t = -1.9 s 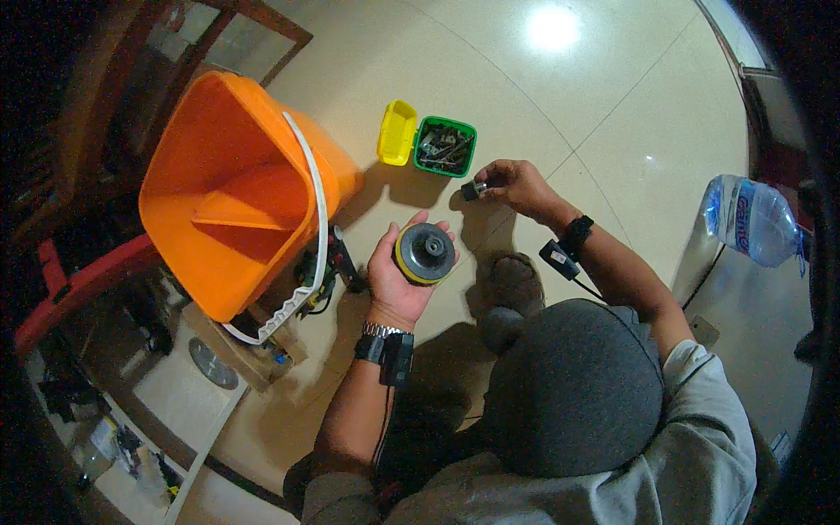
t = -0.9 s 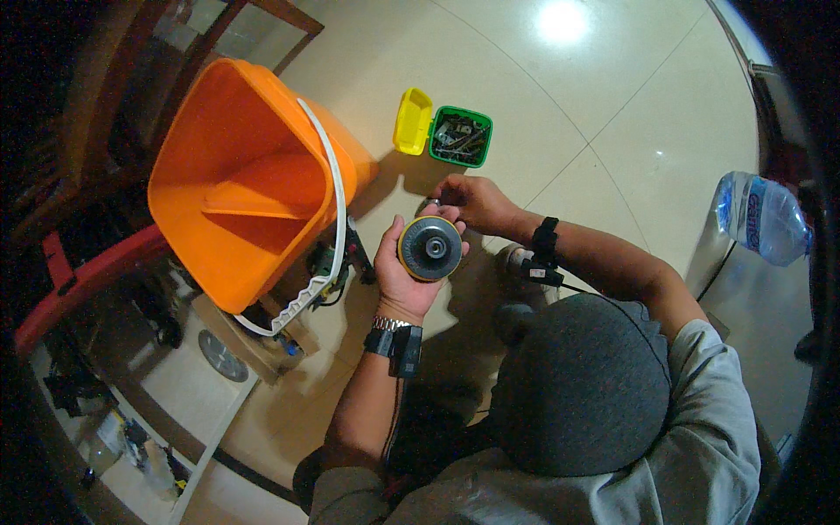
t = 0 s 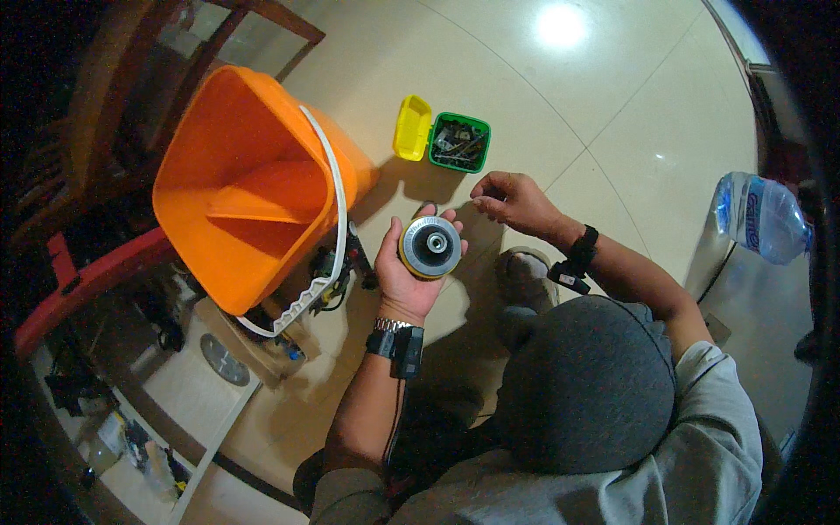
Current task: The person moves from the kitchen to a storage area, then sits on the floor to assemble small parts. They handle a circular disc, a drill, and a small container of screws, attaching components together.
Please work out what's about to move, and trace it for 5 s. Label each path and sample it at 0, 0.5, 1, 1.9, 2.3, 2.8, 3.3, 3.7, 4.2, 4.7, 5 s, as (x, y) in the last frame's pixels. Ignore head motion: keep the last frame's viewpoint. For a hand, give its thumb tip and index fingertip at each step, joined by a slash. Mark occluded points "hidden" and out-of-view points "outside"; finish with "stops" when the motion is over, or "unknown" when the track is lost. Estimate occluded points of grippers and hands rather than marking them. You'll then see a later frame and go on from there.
round black and yellow polishing pad: (430, 247) (429, 247) (430, 248) (432, 249) (435, 249) (435, 255) (437, 265) (437, 264) (443, 247) (435, 221) (430, 217)
right hand: (476, 203)/(475, 200) (483, 165)/(482, 159) (480, 153)/(478, 149) (456, 148)/(445, 139) (460, 148)/(445, 136) (449, 153)/(445, 148) (457, 154)/(443, 145) (468, 153)/(469, 146) (487, 166)/(493, 162) (479, 177)/(487, 108) (473, 175)/(472, 111)

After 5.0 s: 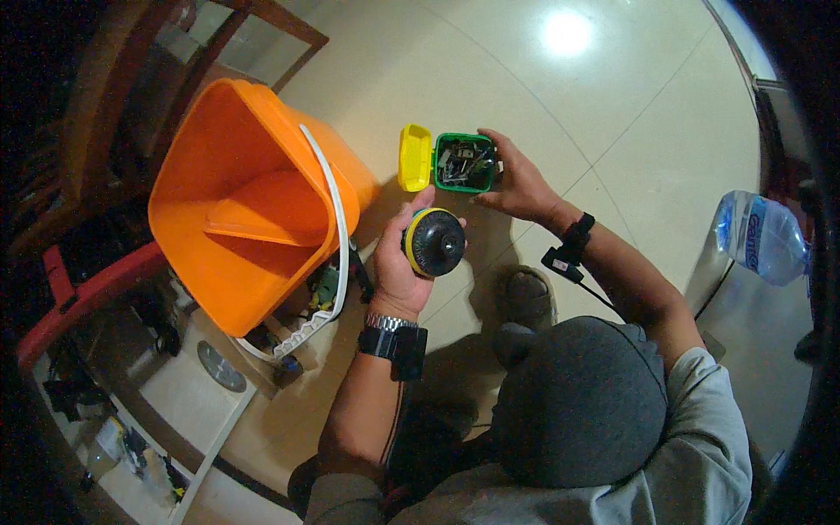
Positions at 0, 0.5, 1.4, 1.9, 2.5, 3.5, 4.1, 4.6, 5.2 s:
round black and yellow polishing pad: (433, 241) (442, 315) (412, 349) (394, 338) (397, 335) (404, 309) (408, 299) stops
small metal drill chuck: (430, 226) (430, 226) (434, 245) (438, 259) (450, 240) stops
left hand: (398, 205)/(430, 189) (412, 285)/(446, 274) (373, 328)/(410, 326) (348, 323)/(390, 311) (351, 316)/(398, 305) (363, 295)/(403, 279) (384, 294)/(407, 277) stops
right hand: (478, 196)/(481, 130) (473, 201)/(477, 141) (420, 275)/(412, 259) (428, 291)/(426, 275) (436, 267)/(438, 255) (425, 319)/(416, 297) (429, 316)/(409, 264) (429, 333)/(398, 261) (427, 327)/(398, 259)

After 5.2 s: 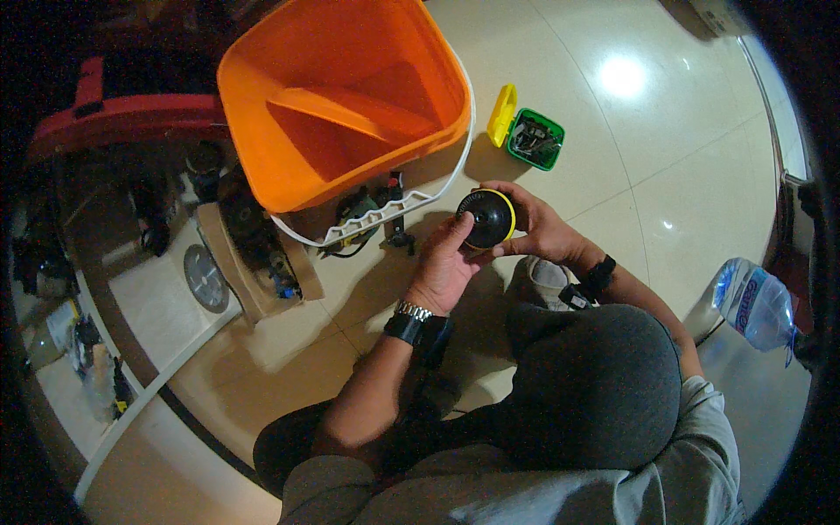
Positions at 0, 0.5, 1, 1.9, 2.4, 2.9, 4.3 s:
round black and yellow polishing pad: (486, 219) (526, 219) (530, 215) (526, 220) (504, 248) (504, 248) (487, 236)
gray grinding wheel: hidden hidden (263, 283) (263, 283) (266, 280) (268, 278) (359, 275)
left hand: (464, 213)/(482, 208) (469, 240)/(485, 236) (472, 249)/(477, 247) (416, 259)/(419, 260) (248, 276)/(240, 276) (264, 280)/(262, 279) (336, 298)/(341, 278)
right hand: (496, 256)/(483, 185) (494, 278)/(485, 203) (486, 272)/(486, 213) (480, 242)/(479, 213) (464, 300)/(451, 237) (463, 301)/(450, 238) (468, 274)/(447, 220)

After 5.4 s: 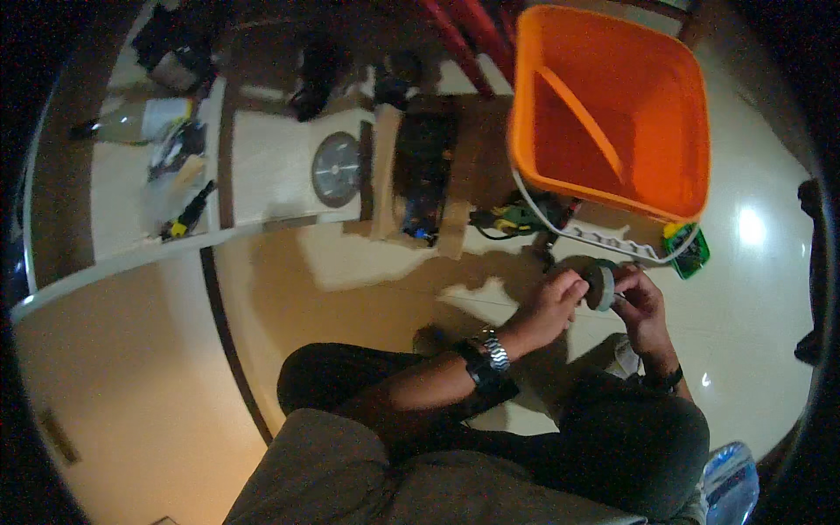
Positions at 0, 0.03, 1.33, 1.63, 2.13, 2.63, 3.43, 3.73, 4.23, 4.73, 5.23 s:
gray grinding wheel: (600, 286) (599, 281) (615, 286) (612, 290) (620, 281) (624, 277) (689, 260) (692, 260) (695, 259) (701, 253) (707, 252)
dark metal arbor shaft: (580, 285) (581, 285) (598, 292) (599, 295) (604, 284) (608, 281) (677, 259) (679, 258) (687, 257) (695, 255) (697, 261)
left hand: (582, 289)/(581, 293) (579, 283)/(580, 288) (596, 304)/(584, 300) (602, 309)/(587, 304) (607, 292)/(605, 294) (612, 287)/(615, 278) (684, 261)/(680, 251) (688, 260)/(675, 265) (692, 259)/(676, 262) (700, 261)/(697, 249) (698, 267)/(703, 254)
right hand: (610, 297)/(614, 293) (607, 293)/(611, 288) (625, 279)/(604, 267) (621, 290)/(601, 276) (653, 271)/(629, 260) (646, 273)/(633, 269) (706, 254)/(698, 253) (710, 259)/(699, 250) (714, 257)/(701, 249) (712, 254)/(705, 244) (727, 254)/(706, 235)

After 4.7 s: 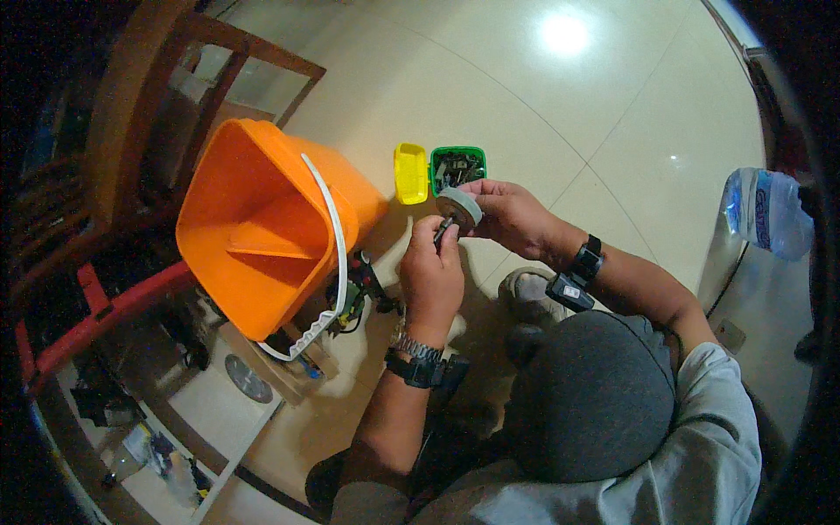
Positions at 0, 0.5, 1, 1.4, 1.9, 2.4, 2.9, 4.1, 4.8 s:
gray grinding wheel: (458, 209) (459, 204) (467, 193) (438, 189) (441, 194) (451, 186) stops
dark metal arbor shaft: (442, 230) (451, 230) (444, 235) (418, 273) (403, 290) (398, 297) (435, 280) stops
left hand: (450, 229)/(441, 221) (459, 231)/(450, 216) (453, 237)/(441, 227) (427, 273)/(415, 263) (406, 295)/(397, 288) (401, 300)/(396, 292) (444, 289)/(435, 280) (390, 291)/(406, 259) (399, 294)/(403, 256)
right hand: (466, 197)/(452, 197) (468, 187)/(440, 195) (470, 186)/(450, 178) (454, 197)/(439, 185) (459, 199)/(431, 179) (465, 199)/(456, 201) (440, 281)/(442, 286) (450, 290)/(441, 276) (443, 278)/(452, 266)

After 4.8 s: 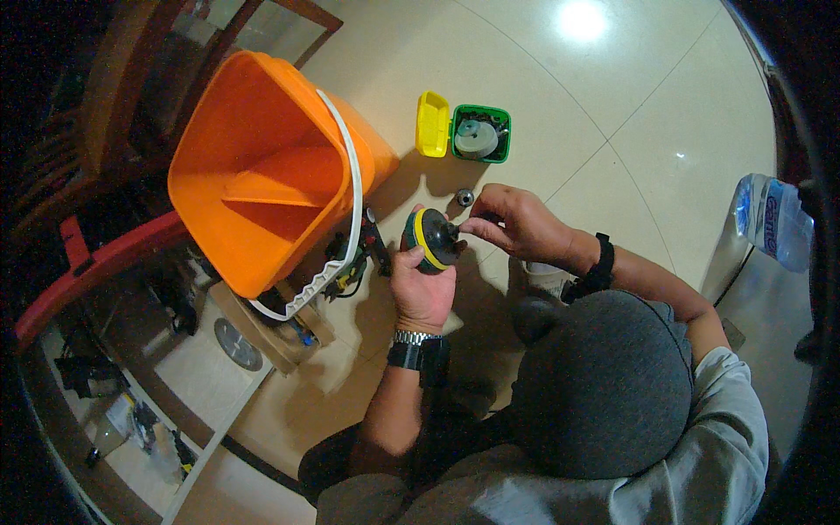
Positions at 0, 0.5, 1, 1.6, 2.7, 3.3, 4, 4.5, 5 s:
round black and yellow polishing pad: (432, 240) (432, 238) (430, 237) (429, 235) (416, 235) (417, 235) (419, 232) (426, 220) (417, 231)
small silver threaded adapter: hidden hidden hidden hidden (488, 204) (477, 214) (474, 216) (469, 225) (465, 244)
left hand: (415, 247)/(420, 206) (421, 246)/(420, 205) (421, 243)/(421, 204) (422, 240)/(418, 203) (405, 238)/(408, 207) (402, 237)/(408, 208) (423, 242)/(402, 202) (423, 242)/(416, 210) (426, 239)/(428, 220)
right hand: (466, 232)/(476, 219) (466, 218)/(471, 215) (468, 212)/(474, 214) (471, 206)/(479, 222) (497, 186)/(468, 197) (481, 214)/(468, 206) (476, 223)/(474, 220) (477, 228)/(477, 229) (470, 249)/(470, 242)

